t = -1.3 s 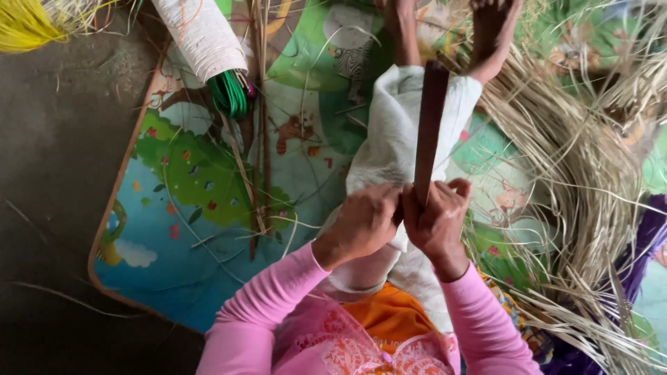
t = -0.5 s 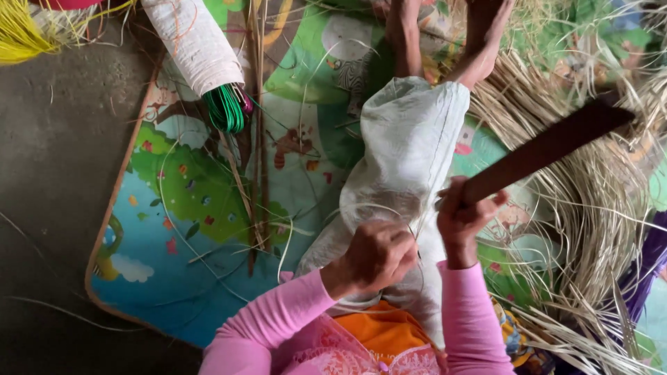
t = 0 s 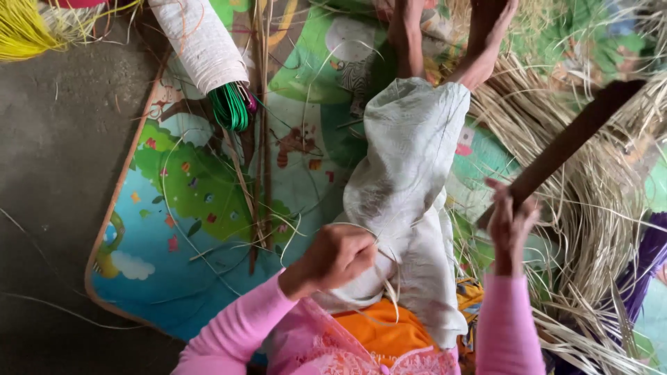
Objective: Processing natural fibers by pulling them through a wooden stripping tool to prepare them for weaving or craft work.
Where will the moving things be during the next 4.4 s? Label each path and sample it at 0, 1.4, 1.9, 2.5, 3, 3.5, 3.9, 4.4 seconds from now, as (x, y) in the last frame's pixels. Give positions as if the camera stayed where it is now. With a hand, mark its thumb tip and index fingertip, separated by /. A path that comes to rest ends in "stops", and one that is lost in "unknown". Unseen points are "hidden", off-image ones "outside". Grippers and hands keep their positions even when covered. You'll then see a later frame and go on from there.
dark wooden stripping tool: (563, 149) (531, 119) (403, 159) (486, 129) (564, 126) (460, 128) (426, 150) (430, 156)
thin pale fiber strips: (384, 255) (406, 233) (390, 222) (408, 224) (369, 251) (378, 200) (399, 216) (400, 220)
left hand: (375, 250)/(356, 260) (374, 252)/(357, 261) (393, 229)/(385, 239) (395, 251)/(379, 260) (346, 276)/(320, 289) (324, 204)/(329, 192) (399, 224)/(394, 230) (397, 226)/(393, 230)
right hand: (502, 183)/(487, 195) (474, 171)/(472, 192) (394, 214)/(400, 227) (436, 176)/(435, 192) (500, 163)/(486, 175) (440, 188)/(436, 198) (407, 202)/(410, 222) (411, 204)/(411, 222)

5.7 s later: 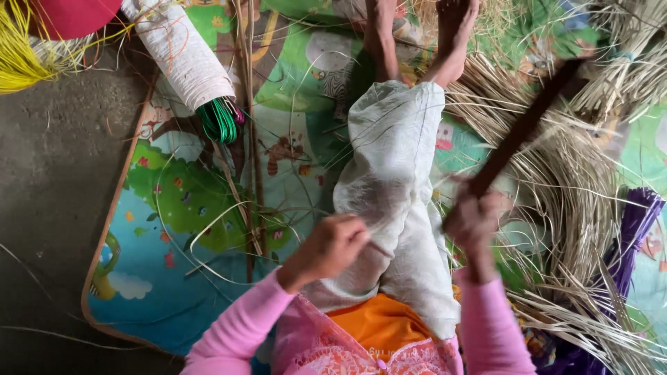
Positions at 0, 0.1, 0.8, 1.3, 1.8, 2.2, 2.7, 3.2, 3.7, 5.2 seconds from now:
dark wooden stripping tool: (516, 139) (440, 148) (497, 127) (526, 140) (425, 155) (512, 121) (502, 133) (409, 139) (431, 135) (438, 151)
thin pale fiber strips: (373, 229) (391, 228) (396, 246) (380, 225) (382, 224) (385, 250) (353, 203) (380, 214) (391, 222) (393, 244)
left hand: (365, 235)/(358, 242) (382, 234)/(374, 240) (380, 265)/(366, 277) (356, 240)/(345, 252) (382, 232)/(372, 242) (361, 267)/(348, 279) (259, 202)/(262, 196) (371, 223)/(376, 219) (385, 232)/(377, 244) (382, 266)/(365, 274)
right hand: (465, 185)/(471, 194) (416, 212)/(410, 210) (454, 176)/(457, 185) (466, 183)/(457, 192) (387, 207)/(388, 214) (460, 165)/(454, 180) (456, 179)/(456, 188) (389, 191)/(389, 204) (407, 181)/(408, 190) (410, 201)/(414, 208)

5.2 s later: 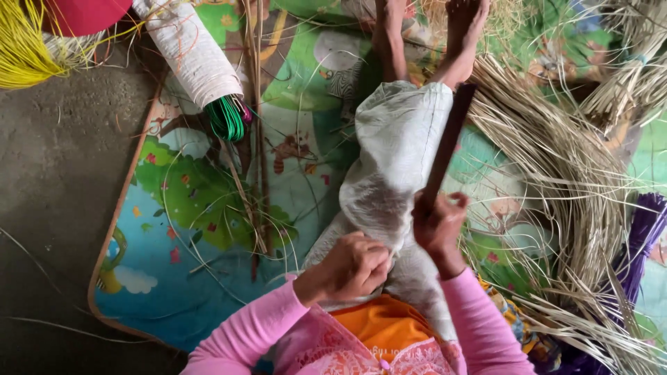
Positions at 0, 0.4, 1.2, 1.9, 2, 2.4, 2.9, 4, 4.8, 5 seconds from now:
dark wooden stripping tool: (446, 149) (590, 141) (424, 163) (429, 211) (422, 221) (523, 151) (600, 137) (488, 122) (376, 136) (377, 135)
thin pale fiber strips: (399, 242) (430, 242) (394, 249) (358, 270) (360, 266) (399, 235) (387, 236) (362, 258) (365, 207) (367, 209)
left hand: (389, 264)/(371, 271) (354, 278)/(331, 283) (387, 264)/(372, 273) (379, 227)/(373, 238) (381, 229)/(374, 240) (381, 244)/(371, 260) (345, 253)/(334, 269) (314, 304)/(292, 316) (355, 221)/(362, 224) (357, 219)/(359, 225)
right hand: (416, 199)/(421, 206) (540, 178)/(526, 190) (399, 212)/(393, 217) (389, 234)/(389, 237) (384, 223)/(376, 230) (454, 184)/(446, 186) (540, 168)/(520, 176) (460, 168)/(459, 176) (371, 193)/(377, 200) (374, 192)/(380, 199)

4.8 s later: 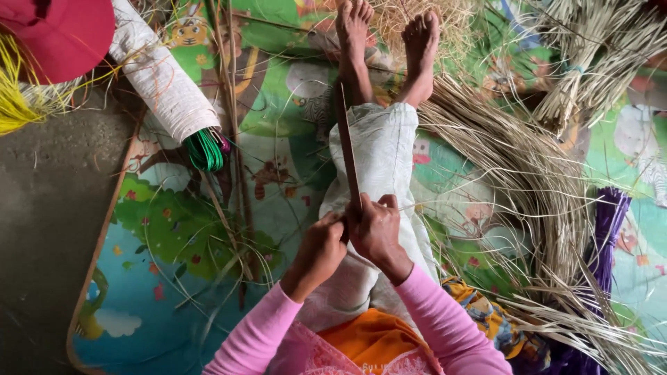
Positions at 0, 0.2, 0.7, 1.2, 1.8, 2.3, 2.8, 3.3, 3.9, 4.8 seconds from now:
dark wooden stripping tool: (349, 154) (350, 154) (355, 152) (371, 153) (460, 135) (509, 133) (382, 160) (478, 137) (384, 153) (439, 143)
thin pale fiber strips: (346, 222) (348, 223) (352, 221) (355, 222) (384, 247) (350, 253) (368, 224) (369, 249) (365, 224) (367, 228)
left hand: (337, 235)/(344, 238) (339, 234)/(341, 239) (346, 237)/(352, 238) (350, 232)/(353, 237) (368, 269)/(354, 281) (340, 262)/(330, 275) (366, 238)/(366, 242) (352, 263)/(340, 276) (364, 233)/(359, 242) (360, 239)/(353, 249)
right hand: (350, 208)/(356, 214) (352, 206)/(359, 212) (355, 203)/(362, 212) (359, 200)/(365, 211) (432, 173)/(429, 187) (466, 176)/(461, 185) (369, 211)/(375, 224) (452, 177)/(449, 187) (367, 212)/(369, 224) (415, 197)/(401, 194)

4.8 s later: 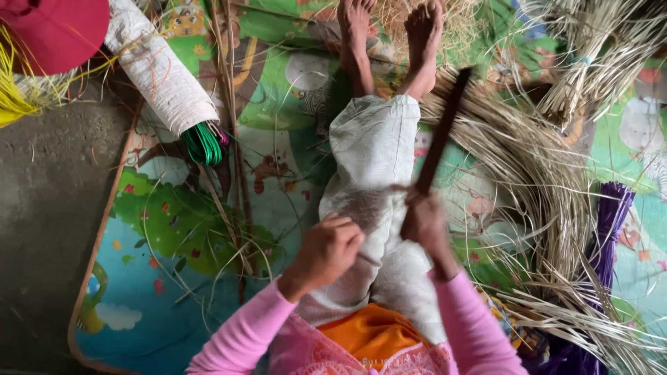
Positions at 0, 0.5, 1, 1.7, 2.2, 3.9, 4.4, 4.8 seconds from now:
dark wooden stripping tool: (441, 135) (410, 145) (459, 129) (362, 164) (413, 149) (535, 185) (496, 167) (392, 123)
thin pale fiber strips: (367, 224) (375, 237) (312, 205) (362, 231) (377, 235) (258, 318) (313, 319) (351, 195)
left hand: (360, 235)/(352, 246) (369, 248)/(359, 257) (267, 229)/(258, 221) (354, 251)/(356, 251) (371, 247)/(370, 255) (214, 334)/(202, 344) (266, 210)/(265, 206) (344, 213)/(345, 227)
right hand: (416, 192)/(402, 188) (387, 199)/(387, 203) (435, 176)/(433, 188) (364, 210)/(372, 221) (395, 193)/(398, 200) (540, 173)/(547, 170) (449, 178)/(442, 183) (353, 196)/(356, 199)

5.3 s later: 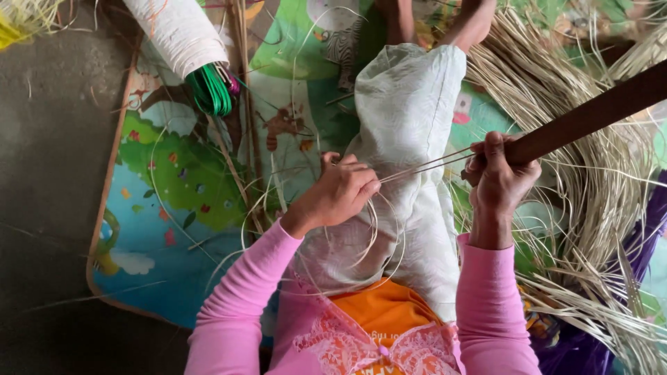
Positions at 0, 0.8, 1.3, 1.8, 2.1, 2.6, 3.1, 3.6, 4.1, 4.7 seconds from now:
dark wooden stripping tool: (589, 115) (388, 144) (458, 109) (562, 101) (452, 103) (439, 107) (565, 92) (366, 196) (543, 97) (428, 120)
thin pale fiber strips: (417, 170) (392, 195) (407, 202) (384, 232) (380, 210) (390, 214) (349, 253) (349, 218) (373, 241) (382, 205)
left hand: (382, 185)/(366, 194) (392, 204)/(389, 214) (404, 216)/(392, 226) (355, 260)/(341, 274) (366, 226)/(357, 237) (376, 242)/(368, 254) (333, 255)/(318, 270) (346, 205)/(333, 222) (355, 252)/(340, 264) (355, 229)/(346, 237)
right hand: (499, 132)/(499, 141) (398, 187)/(399, 195) (438, 154)/(438, 171) (522, 129)/(512, 155) (433, 173)/(428, 170) (420, 159)/(418, 157) (520, 130)/(511, 145) (364, 204)/(366, 201) (492, 137)/(478, 149) (421, 175)/(404, 175)

